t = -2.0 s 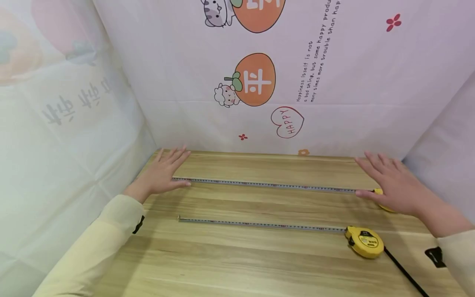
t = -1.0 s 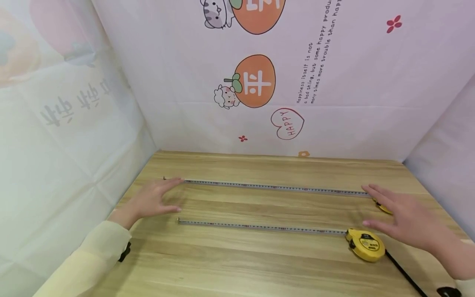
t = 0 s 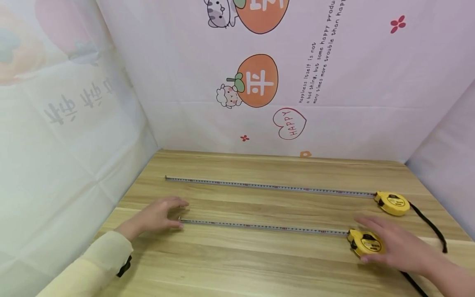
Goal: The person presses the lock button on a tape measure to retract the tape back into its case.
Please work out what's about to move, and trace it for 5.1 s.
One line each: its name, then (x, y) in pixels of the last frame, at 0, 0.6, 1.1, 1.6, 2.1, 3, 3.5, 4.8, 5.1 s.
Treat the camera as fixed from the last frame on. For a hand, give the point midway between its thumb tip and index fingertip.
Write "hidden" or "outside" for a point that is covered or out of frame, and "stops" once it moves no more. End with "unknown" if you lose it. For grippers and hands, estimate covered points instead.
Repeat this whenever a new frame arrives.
yellow tape measure: (368, 245) (368, 245) (367, 246) (366, 246) (369, 245) (375, 225) (379, 214) (383, 192) (383, 191)
left hand: (191, 216) (188, 221) (187, 222) (187, 220) (187, 220) (186, 206) (186, 195) (186, 175) (186, 175)
right hand: (361, 238) (357, 244) (357, 246) (356, 246) (360, 246) (369, 226) (372, 216) (373, 193) (373, 196)

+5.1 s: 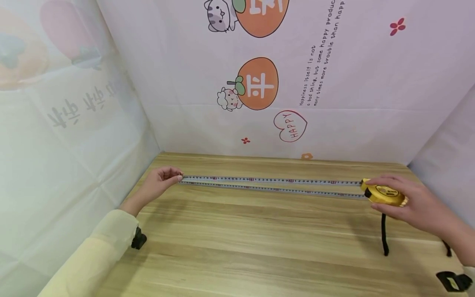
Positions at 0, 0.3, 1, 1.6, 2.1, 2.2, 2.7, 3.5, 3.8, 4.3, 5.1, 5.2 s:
right hand: (374, 198) (371, 198) (370, 202) (376, 209) (372, 200) (372, 196) (376, 196) (379, 194) (384, 191) (382, 194) (378, 194) (377, 195)

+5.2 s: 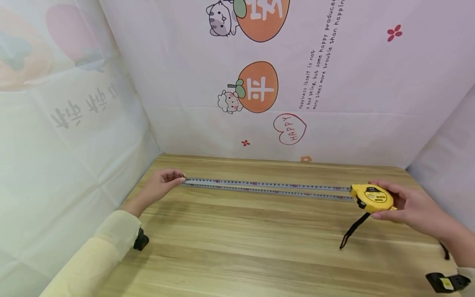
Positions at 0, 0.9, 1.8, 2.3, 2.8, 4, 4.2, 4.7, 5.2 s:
yellow tape measure: (373, 198) (367, 196) (360, 192) (358, 191) (359, 193) (354, 195) (354, 194) (349, 197) (345, 197)
left hand: (189, 179) (194, 180) (199, 179) (201, 179) (202, 178) (209, 175) (210, 176) (213, 177) (215, 179)
right hand: (375, 197) (371, 195) (364, 192) (362, 192) (362, 194) (360, 195) (359, 195) (354, 197) (351, 197)

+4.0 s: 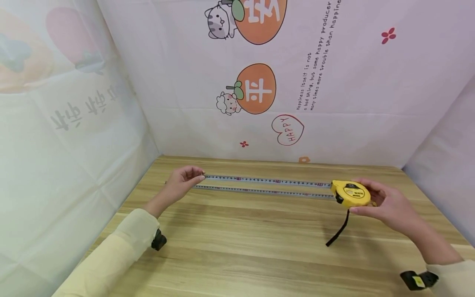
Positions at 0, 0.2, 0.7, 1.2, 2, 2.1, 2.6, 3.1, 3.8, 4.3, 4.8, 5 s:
yellow tape measure: (352, 194) (352, 193) (346, 196) (343, 196) (341, 196) (341, 196) (341, 196) (340, 196) (338, 196) (336, 196) stops
left hand: (208, 176) (210, 177) (212, 178) (214, 180) (218, 180) (218, 180) (220, 180) (221, 181) (223, 181) (224, 182) stops
right hand: (357, 194) (356, 194) (351, 196) (349, 196) (347, 196) (346, 196) (345, 196) (344, 196) (342, 197) (339, 197) stops

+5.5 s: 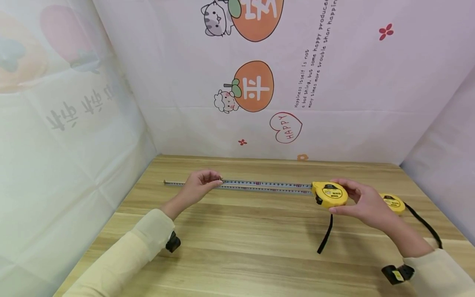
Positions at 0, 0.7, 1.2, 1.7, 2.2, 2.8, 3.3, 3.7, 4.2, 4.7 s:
yellow tape measure: (330, 195) (327, 195) (325, 196) (323, 196) (318, 196) (316, 197) (314, 197) (312, 198) stops
left hand: (226, 182) (229, 183) (232, 184) (233, 185) (234, 186) (236, 186) (238, 187) (240, 187) stops
right hand: (334, 195) (331, 195) (329, 196) (326, 196) (322, 196) (321, 197) (319, 196) (317, 197) stops

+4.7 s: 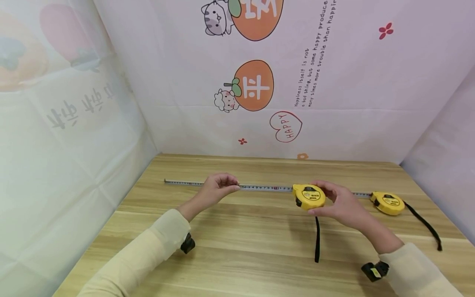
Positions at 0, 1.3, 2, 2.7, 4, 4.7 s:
yellow tape measure: (310, 197) (303, 198) (300, 198) (298, 199) (292, 201) (289, 201)
left hand: (244, 187) (249, 189) (252, 190) (255, 191) (260, 193) (263, 194)
right hand: (314, 197) (308, 198) (305, 198) (303, 199) (297, 202) (293, 202)

